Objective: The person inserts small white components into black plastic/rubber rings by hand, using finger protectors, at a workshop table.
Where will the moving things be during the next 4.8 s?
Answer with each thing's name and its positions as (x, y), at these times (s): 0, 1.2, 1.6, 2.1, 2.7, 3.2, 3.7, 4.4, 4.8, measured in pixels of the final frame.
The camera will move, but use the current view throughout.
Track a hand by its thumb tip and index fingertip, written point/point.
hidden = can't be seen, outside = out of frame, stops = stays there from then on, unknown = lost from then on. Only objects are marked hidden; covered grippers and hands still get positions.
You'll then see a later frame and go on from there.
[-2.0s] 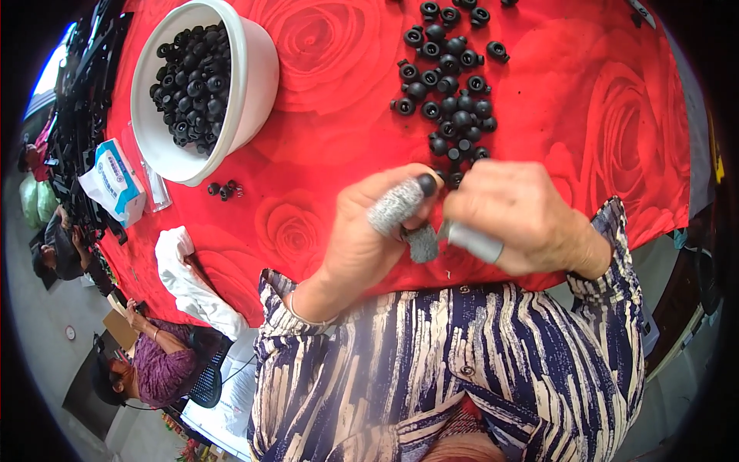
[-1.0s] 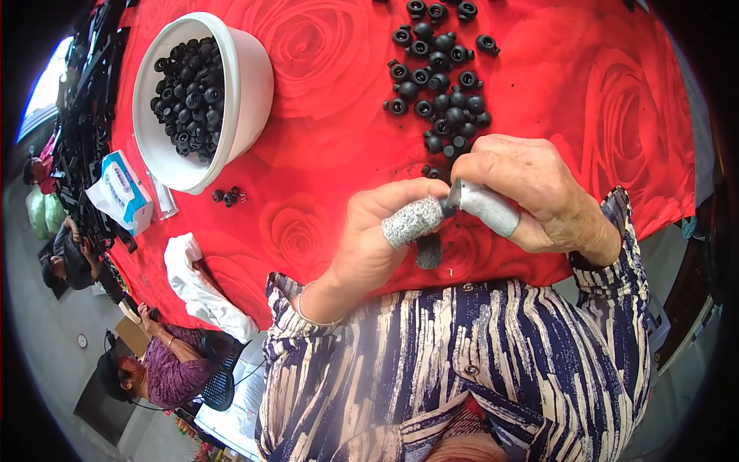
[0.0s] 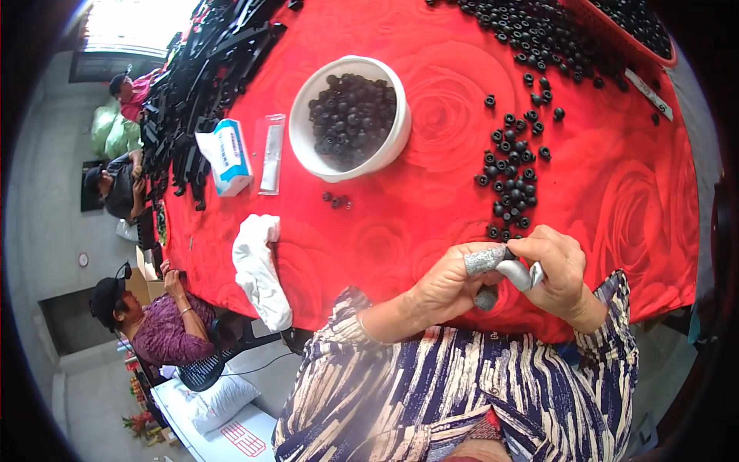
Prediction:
small metal trimming blade: (536, 274) (548, 243) (527, 228) (519, 272) (510, 233) (508, 239) (505, 243) (529, 242) (517, 284)
black round plastic cap: hidden hidden (497, 241) (505, 256) (498, 247) (501, 250) (499, 253) (496, 246) (503, 251)
left hand: (490, 251)/(506, 253) (478, 180)/(484, 165) (489, 243)/(501, 229) (490, 254)/(505, 241) (486, 255)/(500, 234) (485, 254)/(502, 234) (485, 256)/(503, 238) (486, 245)/(502, 236) (493, 248)/(509, 238)
right hand: (504, 265)/(513, 247) (527, 226)/(538, 221) (524, 248)/(519, 217) (507, 263)/(507, 241) (522, 241)/(516, 223) (516, 244)/(516, 229) (510, 253)/(514, 238) (510, 260)/(514, 231) (514, 269)/(508, 240)

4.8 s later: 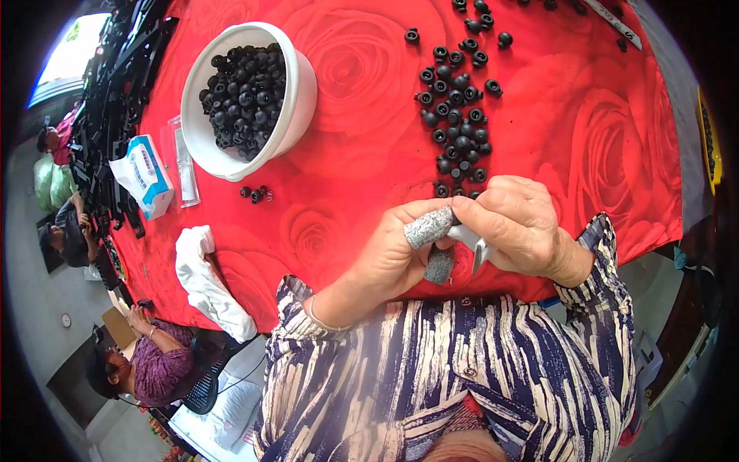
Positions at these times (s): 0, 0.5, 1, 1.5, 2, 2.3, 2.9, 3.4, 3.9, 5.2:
small metal trimming blade: (479, 254) (504, 242) (522, 206) (518, 203) (516, 201) (513, 201) (489, 223) (499, 260) (501, 269) (459, 214)
black round plastic cap: (442, 191) (442, 191) (442, 191) (442, 191) (442, 191) (446, 197) (454, 212) (463, 228) (459, 227) (453, 226)
left hand: (442, 216)/(461, 198) (220, 141)/(198, 126) (430, 182)/(437, 165) (434, 180)/(443, 160) (420, 187)/(426, 165) (431, 206)/(441, 184) (435, 215)/(448, 198) (444, 232)/(463, 218) (443, 233)/(462, 215) (433, 229)/(452, 204)
right hand: (473, 233)/(459, 205) (476, 214)/(485, 206) (496, 181)/(505, 159) (494, 180)/(503, 157) (496, 182)/(503, 155) (495, 183)/(502, 157) (467, 228)/(457, 196) (465, 242)/(462, 214) (470, 246)/(474, 221) (469, 222)/(466, 197)

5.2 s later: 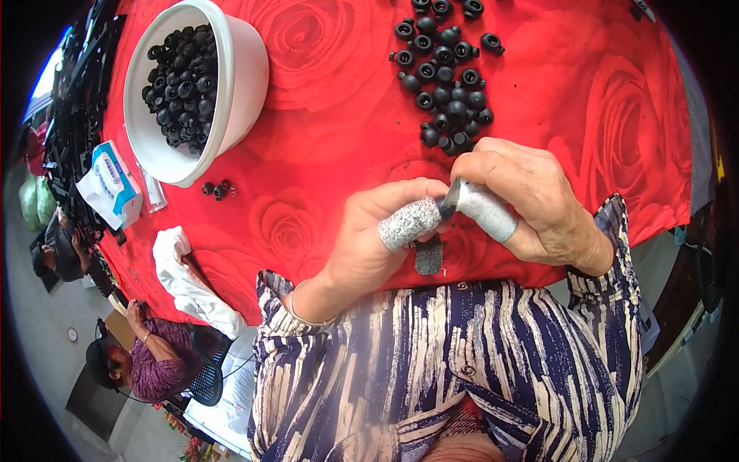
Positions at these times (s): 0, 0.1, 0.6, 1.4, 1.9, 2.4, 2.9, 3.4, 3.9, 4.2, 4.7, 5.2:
small metal trimming blade: (451, 195) (450, 198) (457, 180) (464, 227) (512, 243) (529, 179) (500, 196) (502, 176) (499, 230) (500, 259) (465, 177) (453, 181)
black round plastic cap: (463, 195) (463, 195) (463, 195) (463, 195) (463, 195) (463, 195) (444, 176) (463, 191) (461, 212) (455, 207) (446, 199) (447, 198)
left hand: (421, 214)/(443, 182) (415, 209)/(438, 182) (411, 211)/(435, 178) (419, 208)/(438, 179) (198, 170)/(196, 147) (426, 195)/(416, 169) (435, 187)/(423, 168) (421, 177)/(445, 175) (437, 209)/(453, 191) (441, 213)/(458, 191) (437, 217)/(448, 185) (427, 212)/(444, 178)
right hand: (464, 204)/(461, 174) (460, 215)/(459, 191) (469, 187)/(464, 160) (453, 229)/(451, 183) (470, 213)/(487, 194) (491, 148)/(516, 130) (476, 178)/(481, 149) (461, 204)/(453, 172) (456, 226)/(456, 189) (462, 229)/(462, 199) (480, 189)/(465, 157) (470, 197)/(462, 162)

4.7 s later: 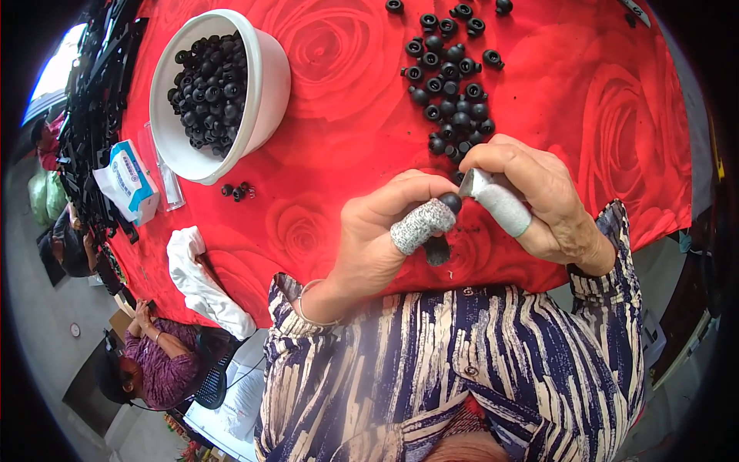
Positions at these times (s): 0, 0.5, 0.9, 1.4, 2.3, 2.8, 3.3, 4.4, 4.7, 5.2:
small metal trimming blade: (468, 184) (457, 188) (458, 189) (450, 244) (504, 253) (507, 210) (519, 196) (520, 206) (495, 230) (502, 207)
black round plastic cap: (450, 203) (451, 202) (451, 201) (428, 177) (457, 212) hidden hidden hidden hidden hidden
black round plastic cap: hidden hidden hidden hidden hidden hidden hidden (454, 194) (463, 193) (466, 205)
left hand: (442, 221)/(453, 192) (433, 216)/(449, 186) (430, 216)/(451, 185) (417, 192)/(434, 171) (443, 203)/(464, 195) (205, 114)/(171, 104) (452, 175)/(446, 156) (434, 199)/(449, 175) (441, 186)/(460, 171) (442, 199)/(462, 190)
right hand: (482, 195)/(468, 165) (473, 203)/(465, 170) (473, 207)/(466, 175) (466, 233)/(465, 215) (468, 217)/(473, 208) (475, 185)/(483, 177) (489, 172)/(492, 158) (476, 207)/(468, 173) (461, 214)/(459, 176) (458, 225)/(459, 190)

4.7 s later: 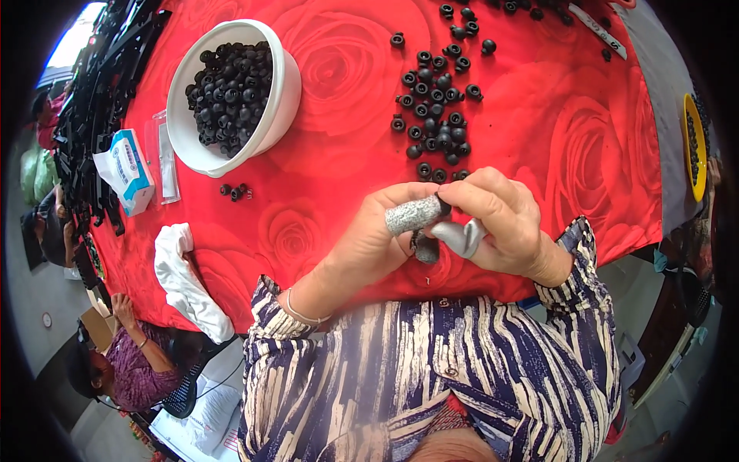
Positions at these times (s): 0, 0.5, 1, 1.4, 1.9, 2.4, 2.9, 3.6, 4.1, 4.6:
small metal trimming blade: (471, 237) (478, 219) (480, 226) (484, 254) (477, 207) (442, 200) (441, 207) (459, 210) (456, 249) (484, 241)
black round plastic cap: (443, 206) (445, 216) (447, 221) (440, 217) (430, 213) (435, 218) (435, 220) (424, 205) (436, 215) (320, 159)
left hand: (424, 199)/(441, 188) (425, 210)/(442, 204) (427, 220)/(446, 218) (430, 224)/(445, 210) (420, 221)/(436, 204) (420, 224)/(438, 202) (420, 225)/(436, 202) (406, 206)/(425, 189) (418, 215)/(440, 198) (316, 174)/(306, 146)
right hand: (441, 224)/(441, 187) (437, 235)/(440, 202) (440, 242)/(435, 210) (445, 236)/(440, 206) (466, 233)/(455, 193) (455, 210)/(446, 187) (456, 215)/(447, 193) (459, 233)/(449, 202) (454, 232)/(441, 199) (454, 217)/(468, 206)

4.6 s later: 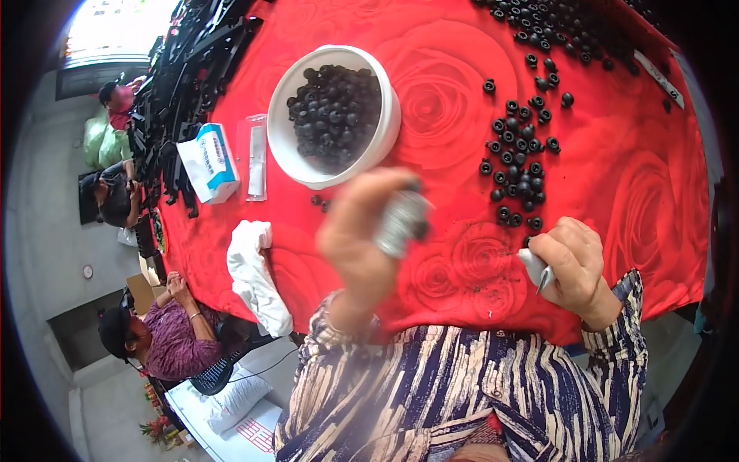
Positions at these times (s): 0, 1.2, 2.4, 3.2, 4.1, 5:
small metal trimming blade: (544, 278) (533, 263) (546, 274) (543, 241) (514, 243) (522, 270)
black round plastic cap: (498, 195) (520, 230) (513, 267) (506, 251) (507, 255) (494, 232)
left hand: (410, 199)/(403, 173) (503, 227)/(515, 224) (499, 267)/(513, 260) (498, 257)/(513, 244) (492, 259)/(511, 240) (481, 238)/(500, 228)
right hand: (521, 253)/(535, 245) (517, 247)/(534, 227) (508, 284)/(513, 258) (536, 264)/(527, 224) (524, 256)/(520, 234) (520, 282)/(519, 252)

